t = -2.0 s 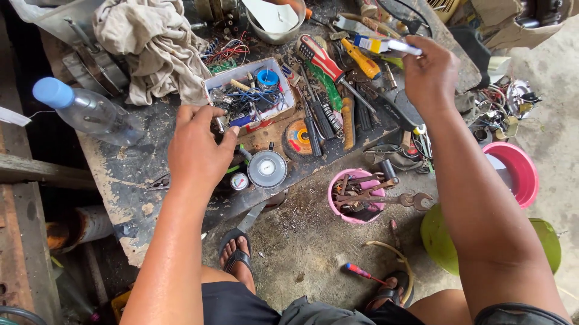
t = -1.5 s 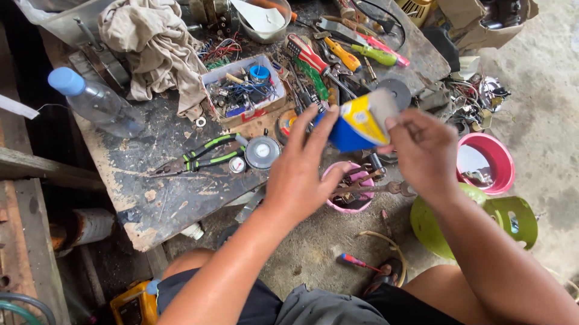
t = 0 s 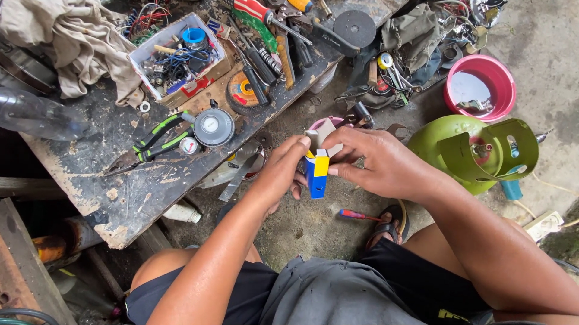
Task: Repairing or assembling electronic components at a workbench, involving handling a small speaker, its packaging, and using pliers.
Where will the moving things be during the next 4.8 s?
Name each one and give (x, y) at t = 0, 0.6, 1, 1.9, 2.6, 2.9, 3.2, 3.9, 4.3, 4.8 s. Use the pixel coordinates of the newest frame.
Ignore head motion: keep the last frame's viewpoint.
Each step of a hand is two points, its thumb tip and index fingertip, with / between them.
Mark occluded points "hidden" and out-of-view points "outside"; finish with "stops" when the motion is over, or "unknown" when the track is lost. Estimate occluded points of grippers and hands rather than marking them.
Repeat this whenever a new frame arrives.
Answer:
blue and yellow electrical tape box: (318, 168) (321, 155) (312, 151) (317, 144) (318, 144) (319, 145) (318, 149) (311, 138) (314, 136) (325, 136)
left hand: (307, 140)/(313, 139) (322, 186)/(327, 128) (320, 185)/(305, 140) (300, 152)/(292, 161) (304, 141)/(292, 129) (296, 146)/(288, 130) (299, 149)/(300, 138) (295, 148)/(299, 140) (295, 146)/(299, 138) (301, 151)/(301, 150)
right hand: (335, 164)/(321, 146) (342, 169)/(331, 156) (334, 165)/(333, 166) (331, 160)/(346, 151) (333, 146)/(338, 156) (330, 151)/(331, 153) (323, 149)/(316, 141) (324, 144)/(311, 141) (329, 141)/(316, 141) (323, 151)/(317, 148)

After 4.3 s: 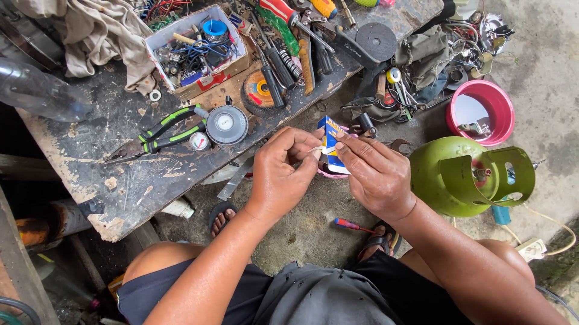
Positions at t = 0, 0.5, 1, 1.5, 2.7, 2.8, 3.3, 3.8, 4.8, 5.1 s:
blue and yellow electrical tape box: (334, 145) (344, 146) (338, 148) (331, 149) (324, 159) (323, 159) (321, 166) (324, 166) (329, 166) (292, 160)
left hand: (313, 153)/(319, 146) (316, 159)/(316, 158) (309, 157)/(308, 164) (309, 159)/(303, 171) (302, 154)/(308, 137) (303, 156)/(306, 137) (301, 156)/(303, 146) (296, 155)/(304, 149) (297, 179)/(307, 176) (267, 165)/(270, 154)
right hand: (350, 153)/(336, 151) (342, 163)/(336, 158) (345, 158)/(339, 159) (343, 155)/(338, 160) (332, 171)/(329, 173) (330, 172)/(327, 174) (326, 177)/(327, 180) (348, 168)/(337, 169) (347, 139)/(329, 140) (305, 151)/(301, 144)

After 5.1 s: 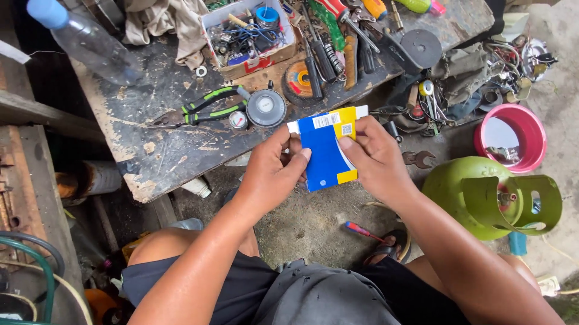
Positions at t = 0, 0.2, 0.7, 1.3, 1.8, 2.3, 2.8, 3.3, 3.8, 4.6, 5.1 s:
blue and yellow electrical tape box: (327, 149) (305, 143) (272, 115) (276, 115) (290, 113) (296, 119) (299, 120) (298, 123) stops
small metal cylindrical part: hidden hidden hidden hidden (254, 98) (257, 116) (257, 119) stops
left hand: (303, 151)/(306, 141) (281, 129)/(283, 123) (249, 100)/(242, 102) (254, 103)/(243, 82) (267, 104)/(254, 72) (280, 112)/(263, 80) (282, 111)/(270, 106) (281, 114)/(272, 93) (277, 107)/(260, 111) (279, 110)/(268, 109) (279, 110)/(266, 109)
right hand: (343, 141)/(339, 135) (311, 121)/(312, 116) (264, 100)/(279, 92) (251, 102)/(268, 93) (272, 98)/(282, 84) (283, 108)/(291, 93) (281, 116)/(287, 102) (285, 114)/(291, 100) (285, 118)/(290, 103) (294, 112)/(301, 104) (292, 114)/(299, 105)

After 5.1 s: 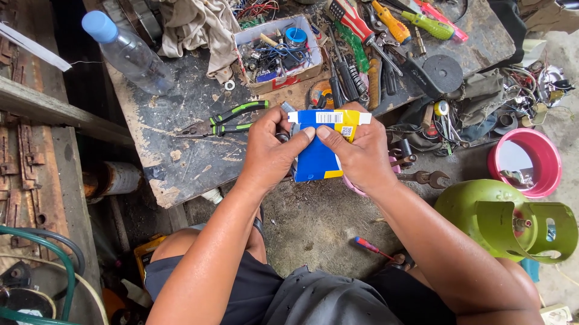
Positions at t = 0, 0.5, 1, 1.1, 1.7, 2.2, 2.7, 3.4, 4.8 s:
blue and yellow electrical tape box: (324, 144) (328, 144) (328, 146) (328, 146) (323, 152) (322, 151) (318, 145) (337, 134) (279, 67)
left hand: (307, 128)/(294, 126) (311, 138)/(299, 130) (313, 146)/(298, 133) (316, 147)/(298, 132) (321, 151)/(300, 133) (317, 145)/(302, 133) (290, 117)/(293, 135) (270, 112)/(260, 102) (274, 110)/(251, 77)
right hand: (320, 133)/(326, 124) (326, 131)/(333, 124) (328, 134)/(333, 129) (328, 134)/(334, 129) (319, 141)/(326, 136) (319, 139)/(325, 133) (311, 125)/(317, 118) (348, 105)/(346, 109) (364, 94)/(412, 37)

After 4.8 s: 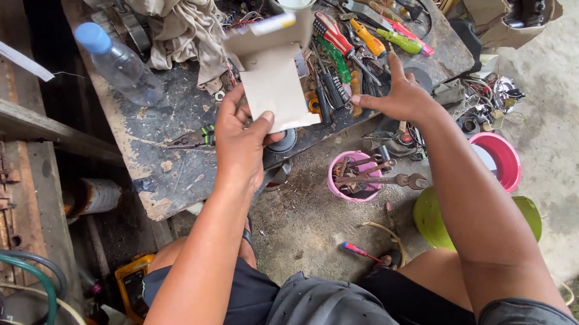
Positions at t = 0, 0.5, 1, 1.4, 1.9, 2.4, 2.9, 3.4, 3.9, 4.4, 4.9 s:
blue and yellow electrical tape box: (273, 77) (316, 102) (325, 125) (331, 125) (338, 119) (335, 111) (389, 162) (384, 173) (348, 123) (341, 109) (345, 111)
metal tin snips: (356, 79) (368, 83) (377, 79) (378, 55) outside (455, 27) (444, 135) (439, 147) (440, 153) (375, 186) (373, 183)
red and white handled screwdriver: (337, 39) (337, 39) (328, 55) (328, 49) (340, 55) stops
left hand: (270, 116)/(246, 86) (300, 137)/(290, 96) (302, 132)/(308, 117) (302, 129)/(310, 130) (295, 128)/(306, 125) (313, 127)/(315, 126) (362, 174)/(367, 178) (374, 177)/(361, 157) (349, 138)/(335, 122) (342, 123)/(326, 110) (346, 122)/(327, 113)
right hand: (352, 100)/(390, 50) (369, 105)/(383, 50) (377, 100)/(385, 31) (376, 59)/(403, 13) (413, 13)/(433, 4) (436, 26)/(446, 21) (412, 181)/(427, 169) (403, 182)/(425, 173) (415, 206)/(428, 174) (373, 213)/(375, 179) (369, 210)/(370, 188)

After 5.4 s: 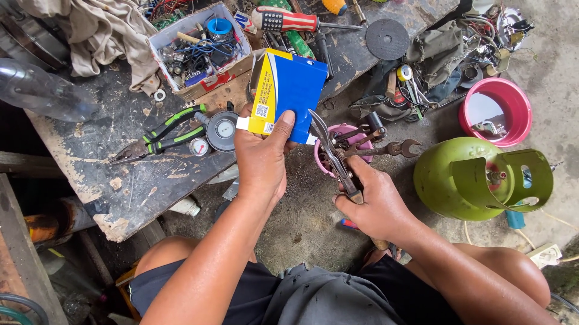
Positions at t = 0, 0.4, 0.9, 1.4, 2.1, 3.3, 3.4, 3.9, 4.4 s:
blue and yellow electrical tape box: (287, 96) (291, 96) (295, 98) (298, 102) (298, 110) (298, 113) (307, 104) (305, 106) (305, 113)
left hand: (290, 110)/(270, 104) (295, 113)/(275, 104) (297, 117)/(278, 105) (294, 123)/(281, 105) (294, 134)/(287, 121) (286, 128)/(284, 114) (287, 122)/(287, 112) (289, 130)/(290, 124) (284, 134)/(288, 132)
right hand: (337, 195)/(339, 175) (340, 193)/(342, 178) (340, 194)/(345, 182) (345, 195)/(347, 179) (342, 199)/(344, 180) (344, 200)/(346, 188) stops

